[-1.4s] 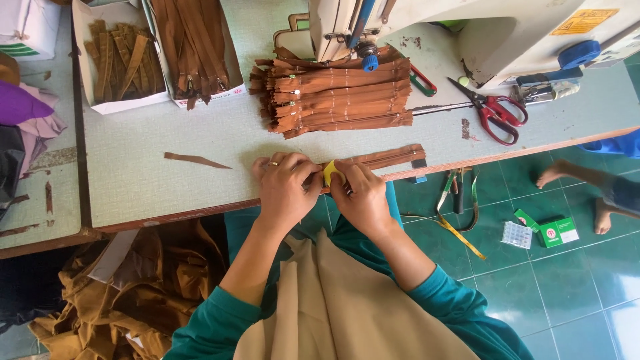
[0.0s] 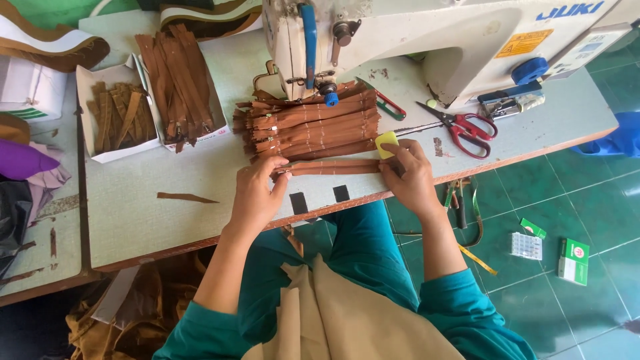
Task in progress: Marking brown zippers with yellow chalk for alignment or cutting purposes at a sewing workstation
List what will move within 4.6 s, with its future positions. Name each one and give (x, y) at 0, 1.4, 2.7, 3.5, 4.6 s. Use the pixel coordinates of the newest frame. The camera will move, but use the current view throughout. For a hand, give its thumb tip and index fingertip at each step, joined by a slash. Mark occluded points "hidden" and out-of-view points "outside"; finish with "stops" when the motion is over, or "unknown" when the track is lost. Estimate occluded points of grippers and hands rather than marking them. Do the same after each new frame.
yellow tailor's chalk: (386, 144) (398, 142) (431, 147) (427, 150) (429, 156)
brown zipper: (328, 167) (323, 151) hidden hidden hidden
left hand: (288, 174)/(287, 164) (198, 117)/(197, 119) (298, 198)/(292, 183) (305, 205)/(305, 201) (384, 179)/(385, 175)
right hand: (386, 166)/(384, 146) (392, 157)/(396, 142) (407, 168)/(430, 147) (400, 175)/(427, 150) (429, 165)/(432, 159)

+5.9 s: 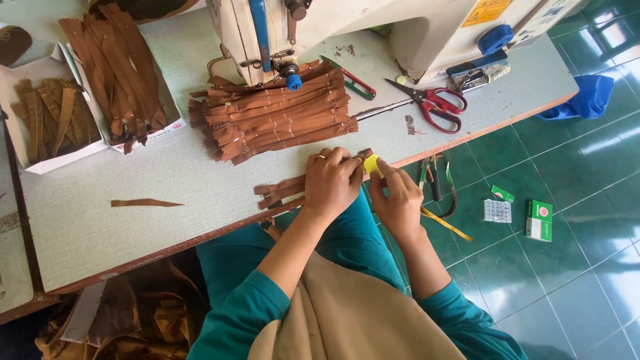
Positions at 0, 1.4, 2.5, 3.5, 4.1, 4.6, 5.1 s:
yellow tailor's chalk: (372, 165) (381, 190) (337, 164) (335, 176) (329, 179) (332, 183) (341, 210)
brown zipper: (305, 183) (306, 182) (320, 176) stops
left hand: (361, 165)/(360, 163) (357, 167)/(358, 162) (315, 178)/(319, 176) stops
right hand: (375, 174)/(377, 161) (390, 194)/(371, 156) (341, 169)/(339, 152) (339, 182)/(340, 168) (334, 186)/(335, 174) (337, 188)/(335, 177) (346, 218)/(326, 172)

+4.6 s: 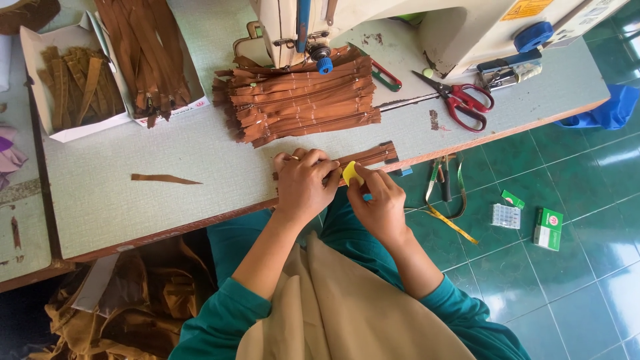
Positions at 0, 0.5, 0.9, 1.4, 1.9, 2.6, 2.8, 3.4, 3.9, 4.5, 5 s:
yellow tailor's chalk: (351, 173) (357, 201) (357, 201) (358, 200) (332, 160) (337, 170) (333, 170) (334, 170) (345, 174) hidden hidden
brown zipper: (338, 165) (337, 165) (335, 165) (334, 167) (324, 168) stops
left hand: (338, 166)/(337, 168) (335, 167)/(335, 168) (318, 168)/(320, 171) (319, 168)/(320, 173) (321, 169)/(321, 172) (319, 167)/(319, 172) (321, 167)/(321, 172) (321, 167)/(321, 172) (320, 168)/(320, 171) (296, 170)/(304, 164) (286, 181)/(288, 181)
right hand: (355, 179)/(355, 167) (362, 210)/(344, 162) (362, 209)/(343, 165) (363, 203)/(345, 162) (337, 165)/(336, 152) (343, 177)/(345, 166) (339, 177)/(340, 167) (341, 179)/(341, 169) (353, 179)/(347, 165) (353, 209)/(331, 166) (352, 206)/(327, 167)

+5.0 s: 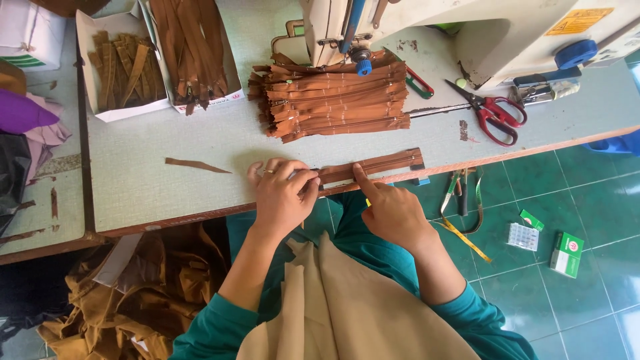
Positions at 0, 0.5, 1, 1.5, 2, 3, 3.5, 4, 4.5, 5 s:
yellow tailor's chalk: hidden (350, 173) (327, 168) (333, 164) (327, 176) (431, 145) (420, 148) (430, 136) (443, 124) (441, 127)
brown zipper: (350, 171) (343, 172) (341, 170) (343, 171) (346, 171) (355, 170) (362, 171) stops
left hand: (314, 178)/(315, 178) (313, 178)/(315, 179) (314, 174)/(314, 176) (312, 176)/(313, 180) (315, 175)/(316, 179) (317, 180)/(319, 178) (320, 194)/(321, 179) (315, 178)/(318, 175) (320, 174)/(310, 175) (314, 174)/(307, 174)
right hand: (376, 209)/(355, 168) (355, 178)/(354, 158) (333, 172)/(333, 157) (339, 168)/(339, 153) (335, 182)/(332, 169) (433, 157)/(422, 154) (407, 176)/(414, 151) (419, 161)/(426, 141) (426, 145)/(436, 130) (417, 152)/(438, 129)

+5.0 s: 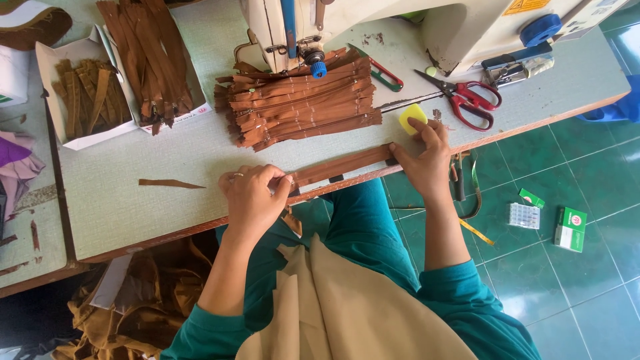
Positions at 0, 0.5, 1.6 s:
yellow tailor's chalk: (412, 119) (418, 119) (426, 119)
left hand: (288, 180)/(282, 180) (327, 166)/(328, 148) (378, 158)/(377, 156)
right hand: (391, 147)/(409, 121) (395, 146)/(415, 121) (405, 139)/(423, 121)

